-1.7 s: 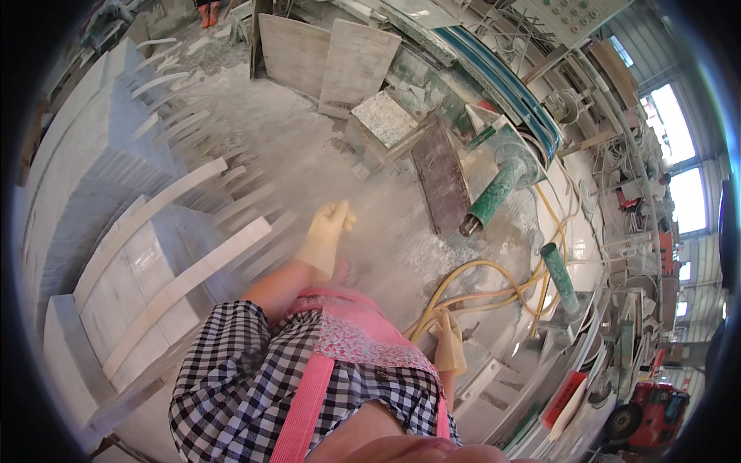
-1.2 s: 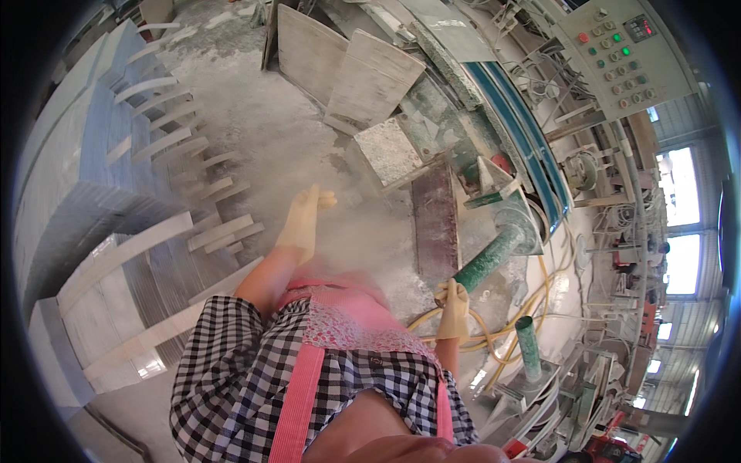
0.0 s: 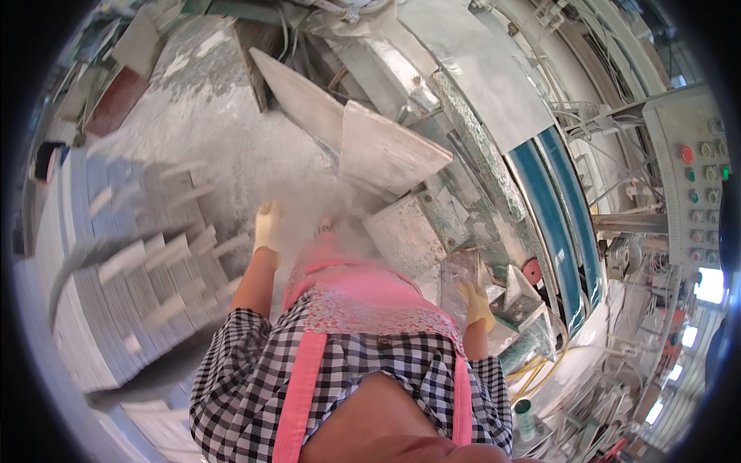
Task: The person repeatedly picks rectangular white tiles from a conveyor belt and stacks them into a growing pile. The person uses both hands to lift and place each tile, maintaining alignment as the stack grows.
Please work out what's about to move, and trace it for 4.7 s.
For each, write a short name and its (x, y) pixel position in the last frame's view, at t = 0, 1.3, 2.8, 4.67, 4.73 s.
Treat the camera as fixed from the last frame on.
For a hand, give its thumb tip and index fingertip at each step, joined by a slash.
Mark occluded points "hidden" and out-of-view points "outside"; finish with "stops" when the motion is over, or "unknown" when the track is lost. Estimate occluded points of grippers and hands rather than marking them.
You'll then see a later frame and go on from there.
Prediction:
bunch of white rectangular tiles: hidden hidden (551, 159) (557, 96) (557, 95)
left hand: (278, 192)/(284, 194) (467, 104)/(468, 107) (470, 62)/(473, 53) (522, 75)/(522, 65) (526, 89)/(529, 75)
right hand: (470, 278)/(466, 280) (466, 314)/(463, 317) (544, 149)/(550, 160) (546, 115)/(547, 111) (546, 115)/(548, 111)

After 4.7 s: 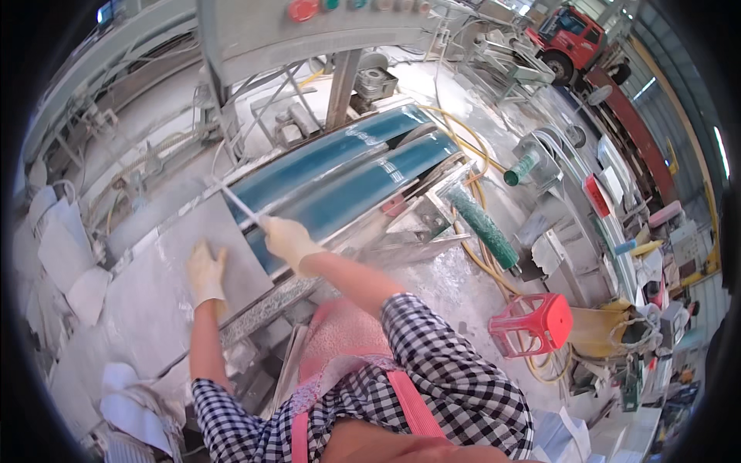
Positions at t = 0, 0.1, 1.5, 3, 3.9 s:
left hand: (215, 248)/(197, 239) (231, 239)/(209, 229) (216, 213)/(216, 211) (200, 240)/(183, 231) (161, 251)/(163, 245)
right hand: (273, 229)/(264, 222) (274, 230)/(265, 222) (250, 236)/(249, 232) (250, 223)/(251, 226) (259, 221)/(260, 220)

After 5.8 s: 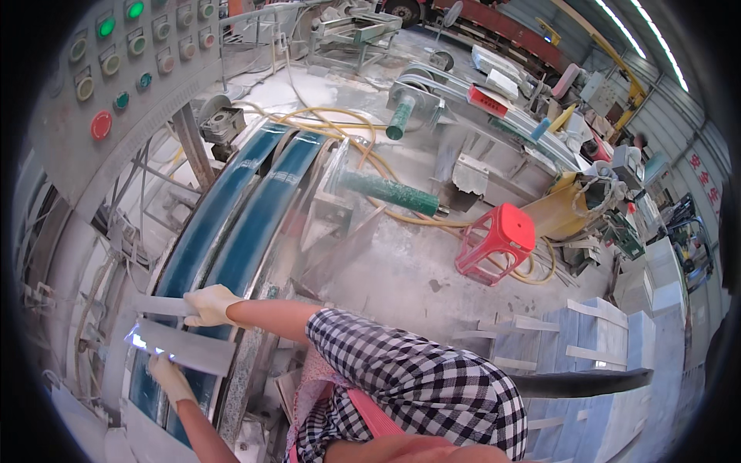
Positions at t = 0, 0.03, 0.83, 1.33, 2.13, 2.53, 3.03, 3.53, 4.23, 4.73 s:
bunch of white rectangular tiles: (166, 307) (165, 309) (177, 318) (192, 350) (202, 336) (207, 334) (262, 334) (496, 295) (599, 226) (624, 247)
left hand: (162, 358)/(160, 351) (166, 348)/(164, 340) (160, 331)/(154, 317) (177, 380)/(161, 366) (196, 383)/(169, 373) (204, 381)/(175, 377) (231, 393)/(218, 369) (449, 298)/(431, 293) (570, 210)/(562, 215) (604, 231)/(599, 242)
right hand: (192, 326)/(193, 305) (191, 327)/(192, 303) (213, 329)/(199, 310) (230, 330)/(187, 311) (237, 311)/(217, 274) (240, 316)/(228, 283) (293, 304)/(288, 302) (519, 303)/(506, 304) (606, 257)/(604, 266) (623, 276)/(621, 288)

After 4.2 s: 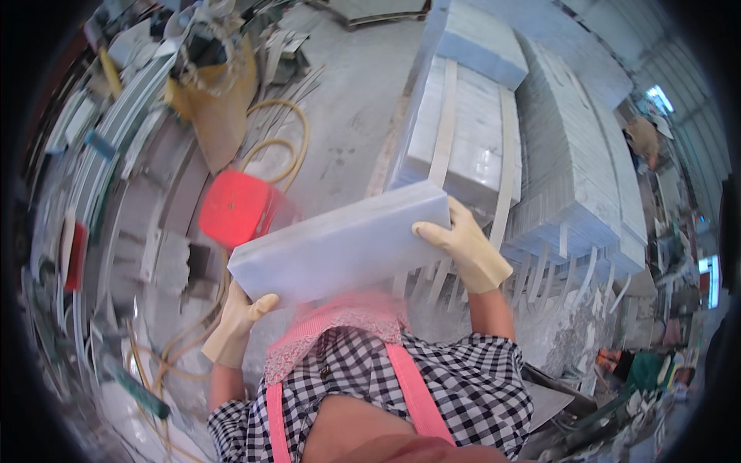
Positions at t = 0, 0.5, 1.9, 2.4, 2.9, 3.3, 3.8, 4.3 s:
bunch of white rectangular tiles: (339, 245) (377, 94) (475, 42) (480, 43) (453, 30) (451, 42) (448, 44) (467, 34)
left hand: (276, 301)/(265, 254) (309, 120)/(316, 113) (429, 49)/(426, 39) (436, 49)/(434, 44) (412, 41)/(411, 25) (411, 52)/(404, 35) (413, 50)/(410, 37) (370, 62)/(374, 54)
right hand: (416, 225)/(415, 195) (442, 124)/(450, 123) (507, 75)/(511, 70) (517, 69)/(528, 78) (509, 51)/(512, 72) (513, 60)/(503, 75) (508, 58)/(504, 76) (479, 6)/(492, 6)

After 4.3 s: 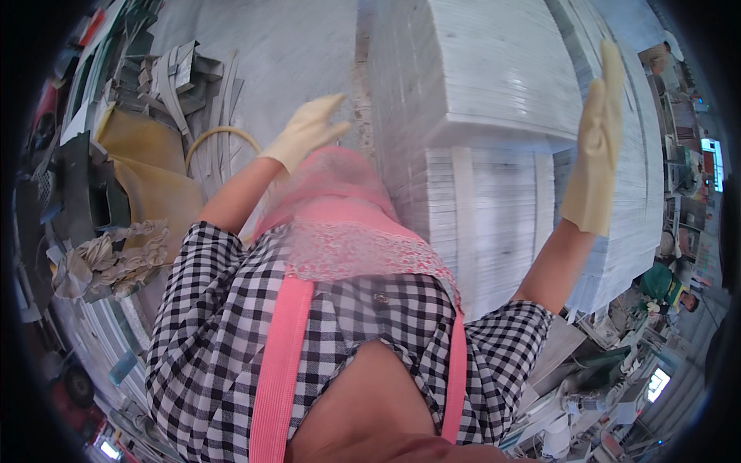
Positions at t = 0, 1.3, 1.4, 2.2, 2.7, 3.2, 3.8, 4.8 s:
bunch of white rectangular tiles: (509, 125) (509, 125) (509, 125) (509, 125) (513, 78) (521, 84) (517, 83) (520, 68)
left hand: (344, 127)/(338, 95) (275, 128)/(273, 128) (271, 132)/(269, 132) (440, 130)/(426, 101) (462, 120)/(439, 98) (456, 113)/(456, 85) (446, 101)/(450, 76) (395, 65)/(392, 64)
right hand: (594, 88)/(601, 53) (471, 86)/(490, 51) (463, 80)/(482, 45) (602, 113)/(607, 124) (574, 90)/(572, 99) (584, 104)/(576, 101) (581, 96)/(582, 96) (602, 45)/(616, 40)

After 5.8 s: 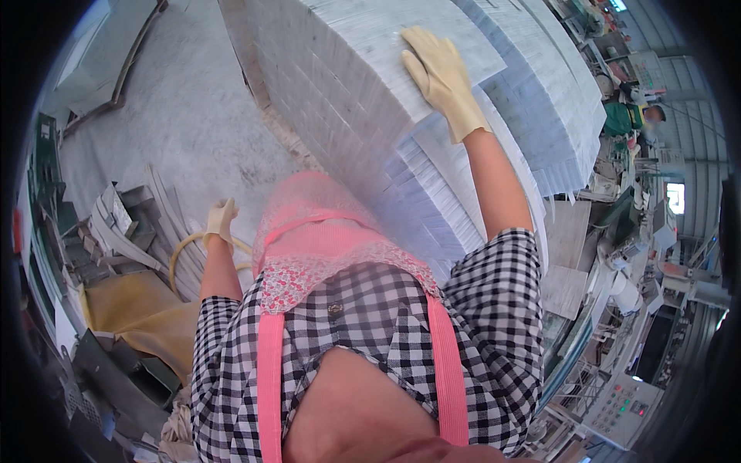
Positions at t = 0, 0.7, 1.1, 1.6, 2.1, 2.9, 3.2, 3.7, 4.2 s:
left hand: (230, 197)/(230, 201) (217, 199)/(217, 201) (212, 209)/(212, 212) (236, 198)/(235, 199) (294, 193)/(290, 194) (379, 221)/(366, 223) (380, 231)/(372, 230) (398, 250)/(392, 246) (404, 250)/(397, 244)
right hand: (404, 54)/(403, 30) (382, 109)/(389, 68) (397, 115)/(405, 74) (412, 98)/(425, 62) (555, 336)/(553, 323) (429, 349)/(428, 348) (418, 362)/(416, 362) (415, 375)/(411, 373) (418, 372)/(409, 370)

